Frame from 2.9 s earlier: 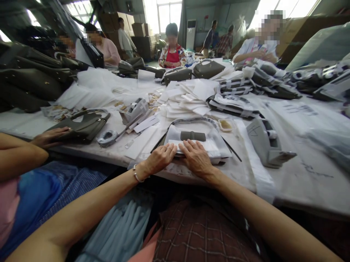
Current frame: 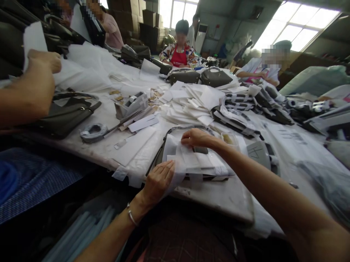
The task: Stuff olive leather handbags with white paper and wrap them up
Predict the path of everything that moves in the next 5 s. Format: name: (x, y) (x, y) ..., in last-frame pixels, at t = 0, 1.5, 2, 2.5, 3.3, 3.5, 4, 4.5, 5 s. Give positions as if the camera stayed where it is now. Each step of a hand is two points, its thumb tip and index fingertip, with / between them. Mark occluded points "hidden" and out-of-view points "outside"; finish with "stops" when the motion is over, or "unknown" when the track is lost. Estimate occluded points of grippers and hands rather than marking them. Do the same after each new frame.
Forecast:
olive handbag wrapped in white paper: (194, 155) (194, 149) (195, 151) (187, 138) (196, 151) stops
long white wrapping strip: (179, 160) (165, 148) (153, 148) (145, 153) (185, 168) (187, 160) (183, 163) (185, 163) (184, 160)
left hand: (171, 172)/(177, 164) (158, 166)/(166, 155) (153, 165)/(157, 154) (151, 160)/(147, 149) (172, 172)/(184, 164) (173, 171)/(182, 163) (176, 173)/(175, 163) (176, 176)/(181, 165) (175, 175)/(179, 166)
right hand: (183, 144)/(184, 147) (257, 149)/(254, 159) unknown

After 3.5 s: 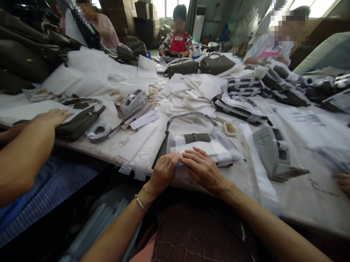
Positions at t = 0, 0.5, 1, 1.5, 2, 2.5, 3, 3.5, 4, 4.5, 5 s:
long white wrapping strip: (180, 151) (177, 156) (180, 157) (179, 155) (179, 146) (180, 146) (180, 150) (185, 173) (181, 163) (181, 151) (179, 145)
left hand: (173, 164)/(181, 155) (177, 165)/(175, 156) (177, 168)/(180, 157) (176, 167)/(179, 158) (176, 167)/(179, 158) (179, 171)/(182, 158) (178, 166)/(184, 166) (178, 164)/(183, 165) (179, 172)/(184, 164) (179, 155)/(178, 162) (186, 163)/(188, 157)
right hand: (189, 165)/(179, 161) (179, 164)/(175, 164) (186, 166)/(182, 167) (183, 173)/(177, 171) (177, 165)/(177, 159) (181, 162)/(180, 160) (184, 192)/(175, 186) (193, 187)/(182, 189) (187, 173)/(179, 173) (180, 150)/(181, 152) (180, 151)/(182, 151)

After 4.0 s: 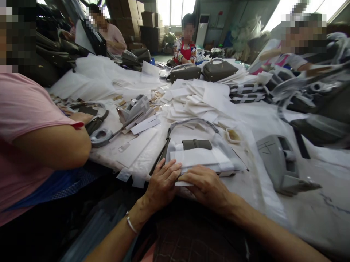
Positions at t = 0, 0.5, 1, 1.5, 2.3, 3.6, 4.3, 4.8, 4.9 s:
olive handbag wrapped in white paper: (197, 150) (197, 150) (197, 150) (197, 150) (197, 150) (197, 150) (197, 150) (202, 167) (201, 167)
long white wrapping strip: (181, 171) (182, 159) (180, 152) (180, 155) (182, 151) (175, 158) (179, 154) (184, 167) (184, 168)
left hand: (179, 181)/(184, 173) (179, 163)/(178, 170) (186, 172)/(188, 165) (185, 173)/(188, 164) (187, 174)/(188, 164) (179, 174)/(185, 164) (184, 173)/(186, 163) (186, 181)/(188, 179) (186, 180)/(187, 181)
right hand: (186, 183)/(179, 183) (180, 157)/(182, 160) (180, 158)/(182, 158) (234, 142)/(232, 142) (304, 164)/(303, 169) (182, 159)/(182, 158) (179, 152)/(177, 143) (184, 157)/(184, 153) (183, 157)/(183, 154)

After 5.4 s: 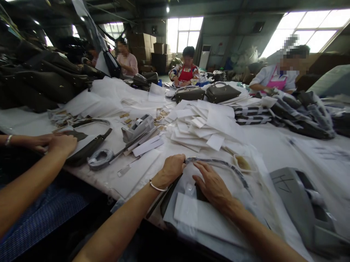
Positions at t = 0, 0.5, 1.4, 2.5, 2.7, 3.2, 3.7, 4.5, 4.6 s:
narrow cardboard strip: (148, 146) (148, 146) (148, 146) (148, 146) (156, 140) (154, 141) (152, 142) (166, 145) (176, 156)
left hand: (185, 164)/(185, 161) (187, 160)/(187, 159) (160, 147)/(160, 148) (156, 140)/(156, 136) (156, 147)/(155, 144) (157, 149)/(154, 148) (159, 150)/(156, 148) (172, 140)/(171, 146) (185, 152)/(181, 157)
right hand: (196, 174)/(193, 164) (196, 172)/(198, 158) (196, 173)/(191, 159) (197, 174)/(192, 158) (197, 174)/(192, 158) (197, 174)/(192, 159) (198, 174)/(192, 159) (199, 159)/(198, 149) (198, 162)/(196, 148)

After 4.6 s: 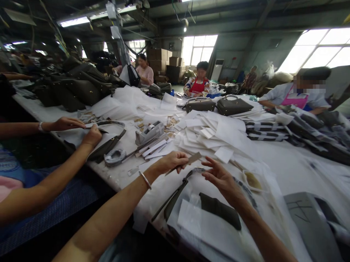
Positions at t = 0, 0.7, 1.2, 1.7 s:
narrow cardboard strip: (185, 163) (228, 185) (226, 190) (226, 172)
left hand: (193, 160)/(188, 165) (161, 183)/(157, 169) (158, 162)/(158, 157) (158, 164)/(156, 158)
right hand: (205, 172)/(205, 158) (232, 193)/(230, 187) (226, 196)/(222, 197) (221, 185)/(216, 185)

